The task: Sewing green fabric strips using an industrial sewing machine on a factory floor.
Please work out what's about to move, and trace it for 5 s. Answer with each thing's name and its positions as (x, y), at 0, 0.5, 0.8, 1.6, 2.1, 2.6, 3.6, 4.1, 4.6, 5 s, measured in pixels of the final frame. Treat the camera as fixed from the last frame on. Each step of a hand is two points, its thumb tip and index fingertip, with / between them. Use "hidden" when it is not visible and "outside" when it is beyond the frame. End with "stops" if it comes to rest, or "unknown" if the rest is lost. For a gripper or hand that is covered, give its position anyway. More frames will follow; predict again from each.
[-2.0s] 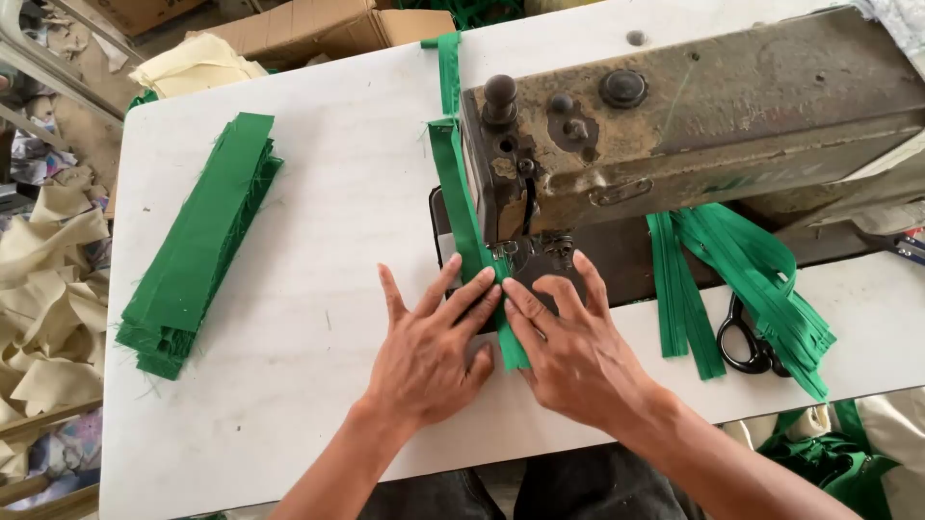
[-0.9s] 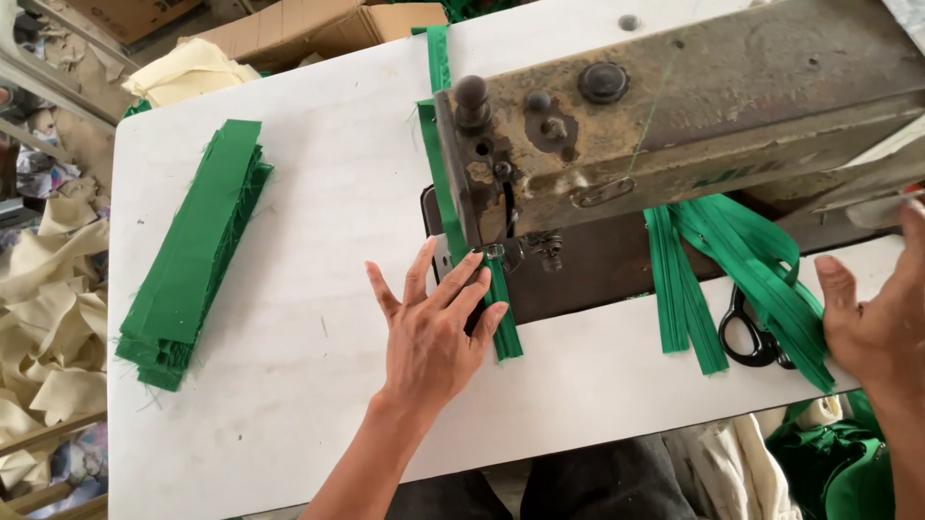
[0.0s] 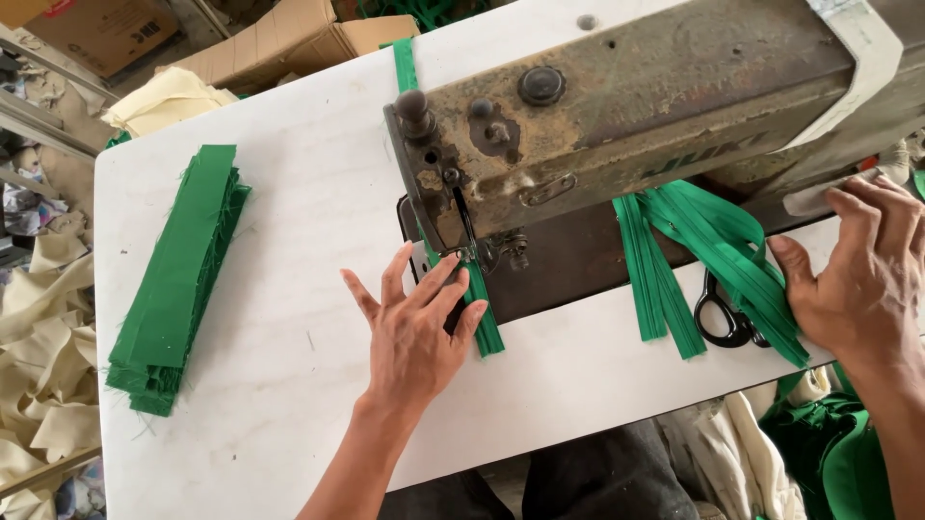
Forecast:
green fabric strip with zipper sewn on: (431, 243) (461, 266) (465, 271) (469, 264) (458, 257) (415, 210) (392, 129) stops
green fabric strip: (173, 253) (173, 253) (173, 253) (173, 253) (173, 253) (173, 253) (173, 253) (190, 248) (163, 268) (364, 362)
left hand: (481, 302)/(468, 291) (481, 301)/(467, 282) (479, 295)/(463, 280) (477, 286)/(465, 270) (439, 263)/(435, 283) (443, 256)/(442, 246) (428, 196)/(417, 154) (231, 285)/(193, 256) (161, 284)/(156, 326) (445, 405)/(407, 385)
right hand: (773, 239)/(836, 193) (772, 237)/(862, 173) (769, 243)/(830, 193) (802, 245)/(864, 184) (474, 428)/(484, 343) (462, 436)/(476, 333) (488, 404)/(507, 316) (614, 258)/(644, 233) (621, 247)/(655, 224) (660, 231)/(656, 218)

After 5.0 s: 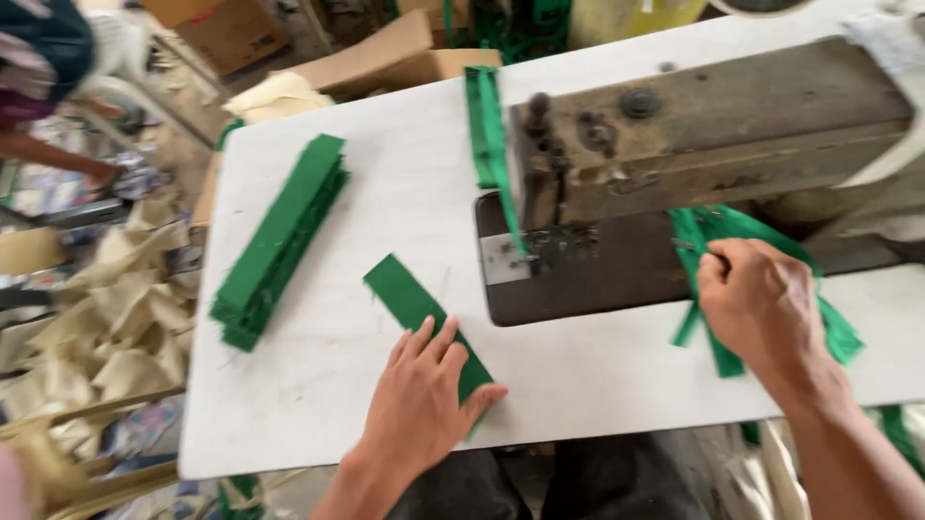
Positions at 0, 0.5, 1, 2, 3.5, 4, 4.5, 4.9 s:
green fabric strip: (431, 332) (469, 343) (469, 343) (469, 343) (469, 343) (469, 343) (542, 386) (553, 364)
green zipper: (697, 282) (626, 387) (595, 405) (624, 460) (589, 484) (564, 494) (541, 510) (542, 398)
left hand: (497, 382)/(461, 363) (627, 384)/(611, 354) (595, 417)/(589, 404) outside/(575, 449) (586, 485)/(579, 492) (524, 439)/(546, 469) (565, 418)/(540, 353) (534, 358)/(538, 317)
right hand: (715, 259)/(713, 249) (627, 495)/(627, 456) (615, 455)/(597, 430) (637, 403)/(626, 397) (594, 472)/(597, 468) unknown

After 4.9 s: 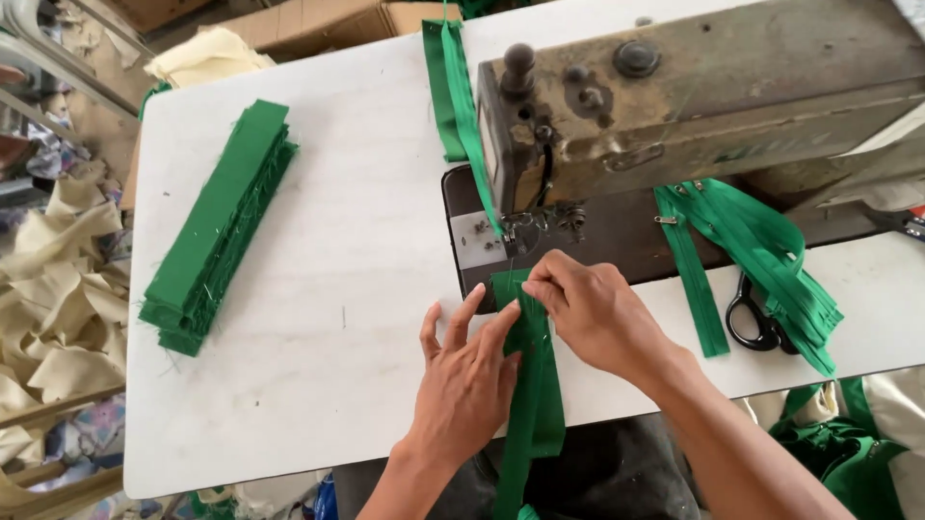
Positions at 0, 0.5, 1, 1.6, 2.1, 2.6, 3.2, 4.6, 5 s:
left hand: (514, 355)/(517, 312) (521, 354)/(531, 318) (524, 356)/(533, 317) (516, 357)/(521, 301) (517, 359)/(513, 298) (507, 364)/(540, 316) (508, 362)/(552, 327) stops
right hand: (534, 284)/(543, 296) (523, 286)/(526, 294) (546, 344)/(555, 332) (537, 293)/(545, 293) (540, 299)/(545, 296) (541, 291)/(535, 281) (543, 307)/(539, 286) (542, 290)/(542, 273) (533, 287)/(534, 266)

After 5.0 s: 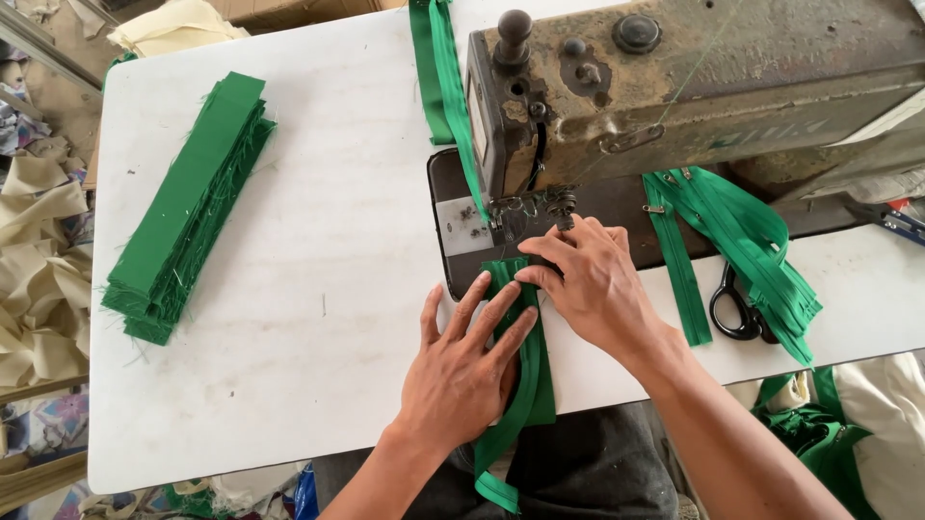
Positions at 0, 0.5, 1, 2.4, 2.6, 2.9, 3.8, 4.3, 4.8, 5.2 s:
left hand: (512, 353)/(534, 312) (513, 352)/(533, 312) (512, 350)/(529, 310) (508, 342)/(522, 300) stops
right hand: (521, 273)/(523, 252) (521, 266)/(520, 261) (518, 261)/(523, 262) (538, 255)/(531, 273) (529, 259)/(529, 267) (532, 251)/(527, 262) (555, 291)/(524, 273) (533, 268)/(536, 257) (526, 268)/(536, 262) (529, 266)/(533, 253)

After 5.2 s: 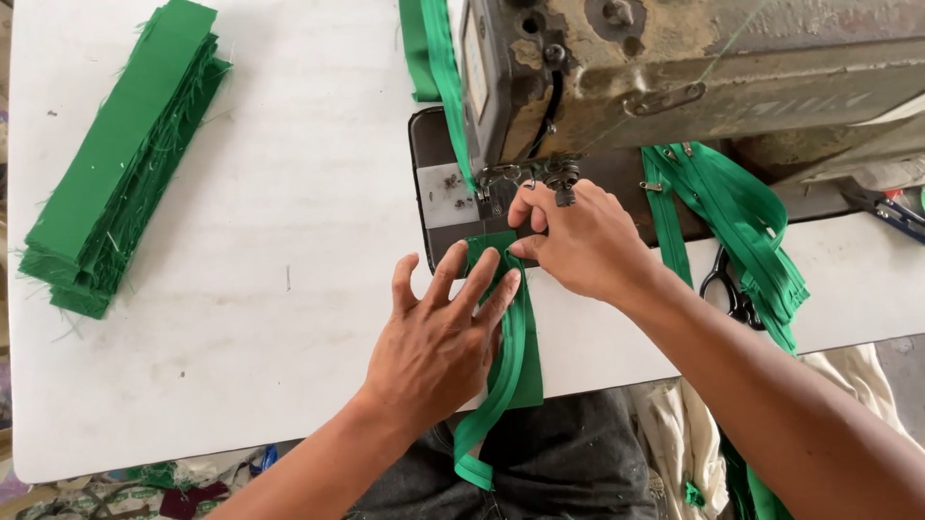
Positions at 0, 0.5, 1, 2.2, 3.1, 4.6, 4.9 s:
green fabric strip: (517, 321) (514, 322) (515, 320) (514, 328) (513, 331) (494, 318) (496, 319)
green zipper: (509, 361) (510, 362) (511, 361) (509, 365) (508, 368) (482, 322) (482, 323)
left hand: (495, 324)/(511, 276) (499, 319)/(509, 275) (497, 318)/(513, 275) (495, 321)/(512, 281) (499, 318)/(511, 281) (461, 273)/(477, 221) (463, 271)/(478, 219)
right hand: (518, 242)/(522, 227) (517, 243)/(523, 231) (515, 242)/(524, 236) (517, 247)/(514, 249) (535, 239)/(516, 261) (500, 296)/(507, 245) (499, 292)/(505, 244)

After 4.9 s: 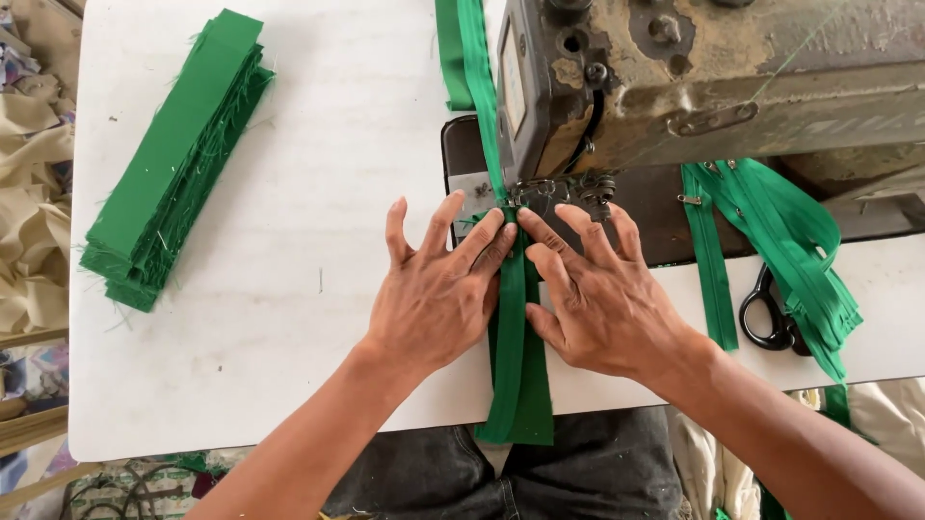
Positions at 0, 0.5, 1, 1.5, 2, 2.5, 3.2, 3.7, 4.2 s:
green fabric strip: (523, 329) (528, 331) (539, 331) (542, 332) (544, 331) (543, 332) (541, 331) (532, 329) (526, 327)
green zipper: (509, 332) (512, 331) (516, 332) (523, 331) (528, 331) (527, 332) (526, 332) (515, 335) (542, 335)
left hand: (491, 279)/(509, 228) (496, 273)/(511, 223) (489, 272)/(510, 224) (497, 260)/(524, 223) (500, 263)/(526, 229) stops
right hand: (527, 302)/(536, 255) (533, 295)/(540, 245) (536, 285)/(546, 236) (911, 241)/outside (873, 252)/outside (849, 257)/outside (662, 292)/(673, 297) (531, 294)/(537, 239) (546, 279)/(534, 278)

